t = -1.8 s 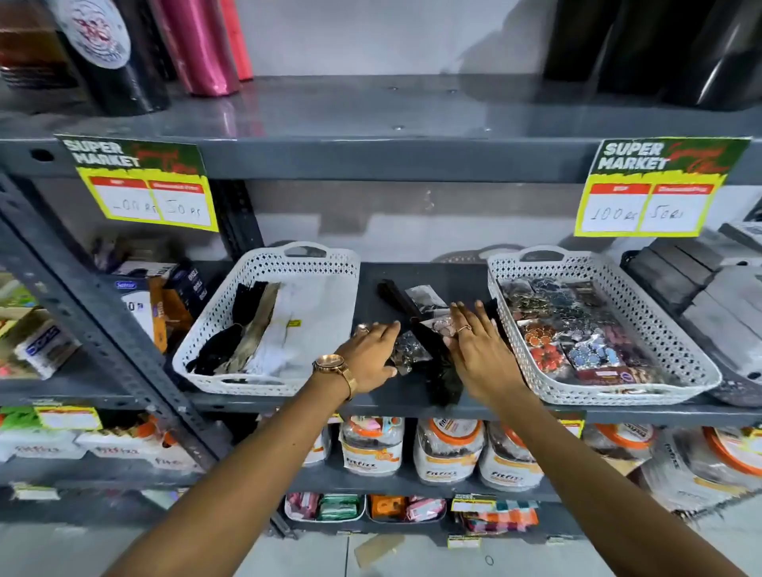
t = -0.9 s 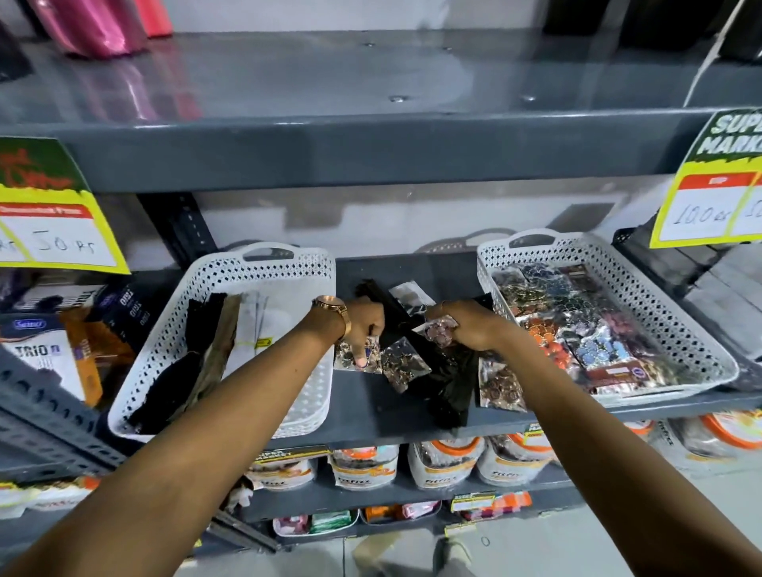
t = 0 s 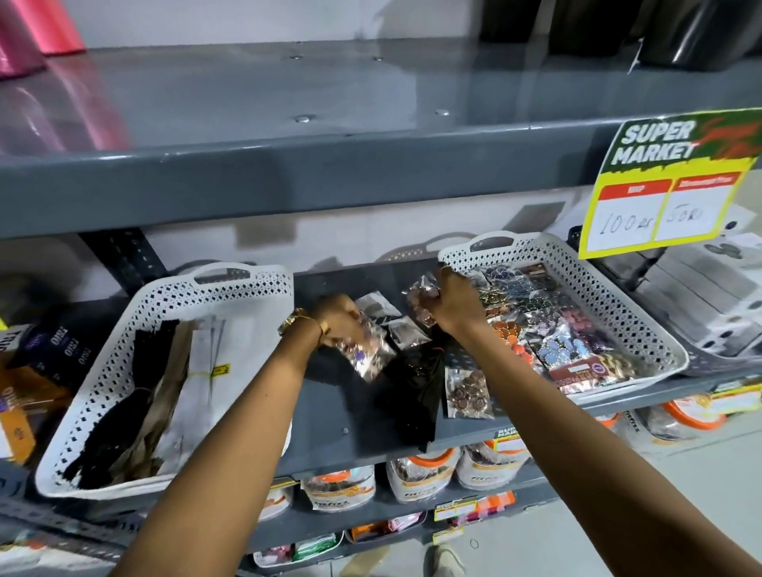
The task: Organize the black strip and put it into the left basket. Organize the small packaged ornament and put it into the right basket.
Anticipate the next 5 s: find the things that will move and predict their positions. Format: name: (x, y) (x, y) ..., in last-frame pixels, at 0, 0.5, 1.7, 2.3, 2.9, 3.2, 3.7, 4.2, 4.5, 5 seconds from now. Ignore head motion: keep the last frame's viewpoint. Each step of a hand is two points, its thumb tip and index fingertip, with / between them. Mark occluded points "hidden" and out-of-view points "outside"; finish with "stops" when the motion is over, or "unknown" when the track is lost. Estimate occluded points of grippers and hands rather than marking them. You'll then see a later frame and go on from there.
dark brown-black zipper bundle: (369, 346) (369, 346) (355, 315) (358, 325) (331, 338) (327, 341) (338, 345) (322, 361) stops
black zipper bundle: (424, 387) (424, 387) (428, 337) (381, 326) (350, 355) (363, 355) (366, 364) (355, 361) stops
packet of blue and gold ornaments: (361, 345) (410, 324) (409, 310) (409, 310) (409, 310) (409, 310) (409, 310) (409, 310) (416, 305) (414, 317)
packet of dark round ornaments: (373, 359) (407, 340) (401, 338) (401, 338) (401, 338) (401, 338) (401, 338) (401, 338) (401, 340) (401, 345)
packet of pink ornaments: (423, 299) hidden hidden hidden (439, 311) (439, 311) (439, 311) (434, 305) (442, 307) (438, 310)
packet of gold ornaments: (468, 393) (468, 393) (468, 393) (468, 393) (439, 345) (451, 346) (444, 335) hidden hidden hidden
left hand: (375, 345)/(361, 332) (412, 290)/(410, 301) (358, 278)/(355, 288) (364, 294)/(368, 297) (334, 304)/(333, 314) (348, 342)/(328, 312) (350, 340)/(326, 300) (387, 313)/(382, 288) (410, 321)/(398, 296) (378, 321)/(381, 320)
right hand: (412, 295)/(430, 279) (427, 300)/(430, 285) (430, 311)/(439, 314) (404, 329)/(412, 329) (430, 364)/(440, 341) (408, 360)/(409, 346) (419, 349)/(424, 339) (422, 334)/(419, 317) (415, 351)/(423, 313) (384, 381)/(407, 362)

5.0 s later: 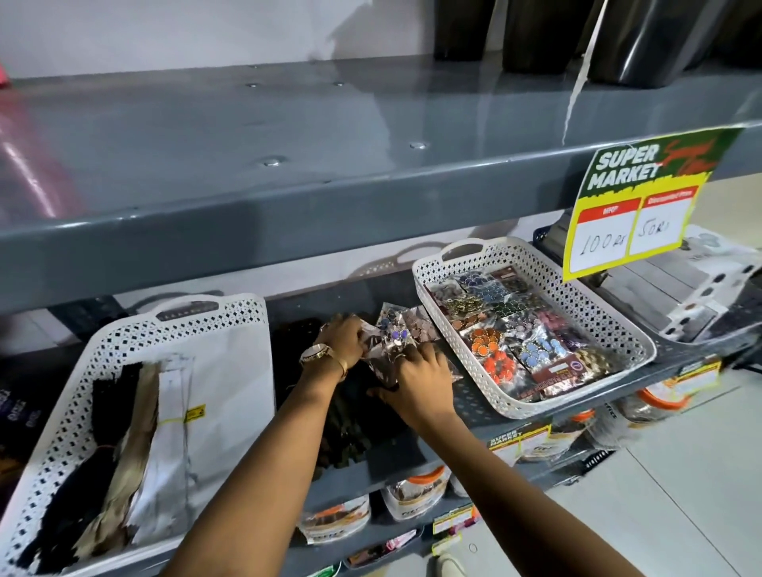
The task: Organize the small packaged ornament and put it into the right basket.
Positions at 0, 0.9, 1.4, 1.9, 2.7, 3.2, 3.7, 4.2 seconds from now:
packet of blue and gold ornaments: (394, 330) (394, 330) (394, 330) (394, 330) (395, 333) (380, 357) (393, 311) (486, 323)
packet of dark round ornaments: (386, 363) (436, 365) (436, 365) (436, 365) (436, 365) (414, 356) (446, 352) (519, 315)
small silvery ornament packet: (369, 331) (360, 317) (456, 311) hidden hidden hidden hidden hidden
packet of gold ornaments: hidden (442, 325) (543, 309) (551, 340) (552, 347) stops
left hand: (360, 340)/(363, 338) (364, 325)/(348, 307) (457, 317)/(447, 302) (498, 353)/(510, 359) (416, 325)/(397, 318) (381, 355)/(370, 347) (407, 322)/(399, 297) (489, 336)/(488, 305)
right hand: (373, 403)/(394, 380) (456, 321)/(443, 319) (545, 296)/(549, 296) (545, 316)/(562, 317) (488, 352)/(469, 350) (430, 372)/(418, 360) (460, 345)/(439, 316) (516, 304)/(506, 303)

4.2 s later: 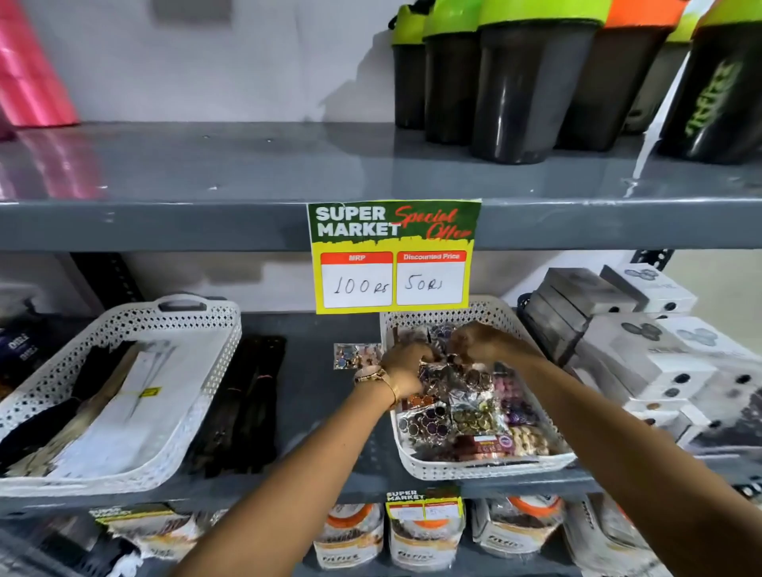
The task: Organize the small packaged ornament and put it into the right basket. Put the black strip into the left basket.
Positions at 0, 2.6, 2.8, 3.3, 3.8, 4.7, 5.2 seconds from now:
dark brown-black zipper bundle: (229, 399) (229, 399) (229, 399) (229, 399) (235, 378) (129, 358) (122, 403)
black zipper bundle: (262, 399) (262, 399) (262, 399) (262, 399) (264, 382) (149, 336) (171, 399)
packet of blue and gold ornaments: (431, 375) (417, 390) stops
packet of pink ornaments: (357, 356) (451, 337) (442, 350) hidden hidden hidden hidden
left hand: (420, 386)/(432, 356) (424, 348)/(411, 331) (414, 354)/(419, 338) (358, 323)/(353, 311) (257, 426)/(253, 409) (143, 359)/(157, 347) (134, 406)/(151, 390)
right hand: (465, 362)/(451, 358) (464, 317)/(465, 317) (455, 345)/(462, 349) (425, 325)/(419, 331) (275, 386)/(285, 381) (151, 347)/(160, 311) (157, 436)/(189, 392)

